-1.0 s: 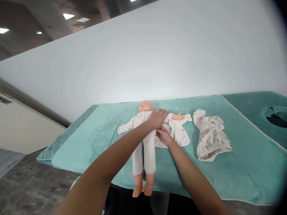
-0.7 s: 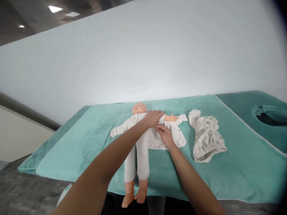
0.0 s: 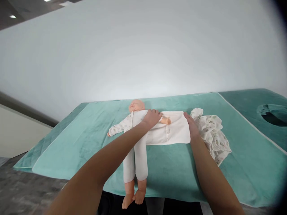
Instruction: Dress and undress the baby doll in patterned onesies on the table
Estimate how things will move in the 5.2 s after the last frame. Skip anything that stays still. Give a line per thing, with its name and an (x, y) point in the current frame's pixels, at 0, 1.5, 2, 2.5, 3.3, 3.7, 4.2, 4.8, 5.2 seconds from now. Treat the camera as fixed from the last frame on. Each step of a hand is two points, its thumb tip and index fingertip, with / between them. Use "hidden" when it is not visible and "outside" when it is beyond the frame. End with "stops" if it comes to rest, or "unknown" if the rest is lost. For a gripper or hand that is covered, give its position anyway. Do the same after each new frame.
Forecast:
baby doll: (136, 134) (90, 184) (69, 197) outside stops
white patterned baby shirt: (153, 129) (68, 167) stops
white patterned baby pants: (213, 136) (213, 136) (213, 136) (213, 136) (150, 155) (98, 203) outside hidden hidden
left hand: (155, 117)/(159, 116) (116, 147)/(122, 145) unknown

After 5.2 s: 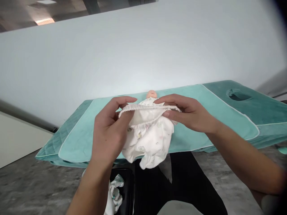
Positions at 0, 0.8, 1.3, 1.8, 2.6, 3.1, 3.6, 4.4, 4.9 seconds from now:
baby doll: (152, 96) (152, 96) (152, 96) (152, 96) (152, 96) (152, 96) (152, 96) (152, 96) (163, 119)
white patterned baby pants: (148, 135) (151, 136) (159, 141) (158, 132) (156, 135) (150, 132) (152, 137) (163, 155) (164, 152)
left hand: (133, 110)/(135, 102) (147, 114)/(148, 108) (154, 130)/(155, 117) (152, 115)/(150, 117) (153, 120)/(153, 118) (144, 113)/(148, 110) (149, 119)/(152, 118) (165, 144)/(162, 146) (166, 140)/(164, 142)
right hand: (166, 112)/(155, 104) (154, 129)/(151, 121) (163, 126)/(170, 131) (162, 140)/(169, 136) (157, 118)/(159, 123) (152, 126)/(151, 128) (155, 142)/(154, 143) (167, 143)/(165, 142) (170, 141)/(169, 138)

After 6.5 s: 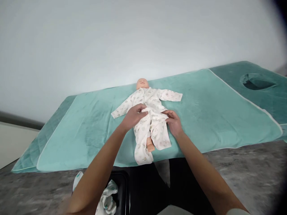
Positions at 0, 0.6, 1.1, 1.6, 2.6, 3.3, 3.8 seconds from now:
baby doll: (148, 110) (141, 110) (128, 115) (125, 120) (141, 123) (146, 120) (149, 115)
white patterned baby pants: (151, 130) (152, 130) (148, 131) (148, 132) (147, 147) (151, 142) (152, 134)
left hand: (149, 113)/(148, 112) (150, 120)/(149, 118) (144, 119)/(148, 120) (142, 124)/(147, 122) (137, 148)/(140, 141) (135, 132)/(142, 136) (146, 110)/(147, 110)
right hand: (167, 121)/(166, 114) (157, 112)/(159, 112) (146, 118)/(144, 117) (143, 116)/(141, 117) (149, 140)/(148, 134) (149, 133)/(150, 131) (155, 114)/(156, 112)

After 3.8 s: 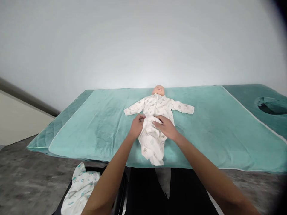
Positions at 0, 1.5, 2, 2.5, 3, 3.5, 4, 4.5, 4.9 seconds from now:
baby doll: (156, 115) (156, 115) (156, 115) (156, 115) (166, 120) (168, 119) (172, 119) stops
white patterned baby pants: (152, 140) (154, 150) (157, 149) (160, 150) (163, 144) (166, 143) (174, 142) (173, 141) (174, 139)
left hand: (145, 118)/(145, 118) (148, 132)/(146, 130) (150, 131)/(153, 130) (158, 127)/(156, 130) (156, 117)/(156, 116) (160, 115)/(158, 114) (163, 110)/(161, 111) (163, 110)/(161, 112) (163, 115)/(162, 117)
right hand: (155, 120)/(155, 119) (163, 144)/(164, 141) (160, 133)/(164, 133) (164, 129)/(169, 132) (175, 131)/(176, 129) (181, 122)/(186, 125) (181, 111)/(184, 113) (181, 111)/(186, 115) (187, 114)/(187, 118)

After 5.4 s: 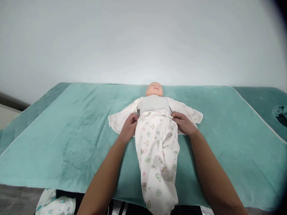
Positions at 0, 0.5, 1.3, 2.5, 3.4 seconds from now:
baby doll: (156, 122) (157, 121) (158, 119) (159, 119) (161, 117)
white patterned baby pants: (157, 155) (159, 155) (159, 153) (160, 146) (162, 142)
left hand: (141, 121)/(137, 122) (142, 119)/(139, 117) (149, 113)/(143, 116) (146, 109)/(146, 110) (144, 113)/(147, 112)
right hand: (170, 120)/(173, 121) (172, 118)/(173, 113) (171, 109)/(168, 110) (174, 108)/(174, 108) (173, 111)/(173, 110)

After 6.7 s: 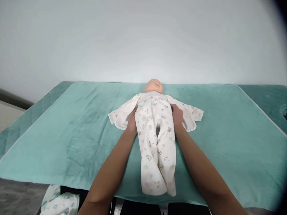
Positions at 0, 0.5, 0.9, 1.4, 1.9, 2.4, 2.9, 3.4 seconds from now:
baby doll: (155, 116) (156, 156) (156, 156) (156, 156) (156, 156) (156, 156) (150, 146) (148, 147)
white patterned baby pants: (157, 139) (156, 146) (154, 150) (155, 162) (154, 172) (154, 172) (156, 163) (154, 160)
left hand: (142, 107)/(144, 107) (152, 182)/(144, 166) (134, 190)/(139, 184) outside (149, 169)/(148, 151) (123, 146)/(124, 137) (137, 142)/(140, 134) (134, 143)/(136, 138)
right hand: (169, 107)/(167, 108) (165, 188)/(168, 178) (186, 191)/(176, 184) outside (167, 180)/(163, 161) (169, 146)/(166, 136) (157, 142)/(150, 133) unknown

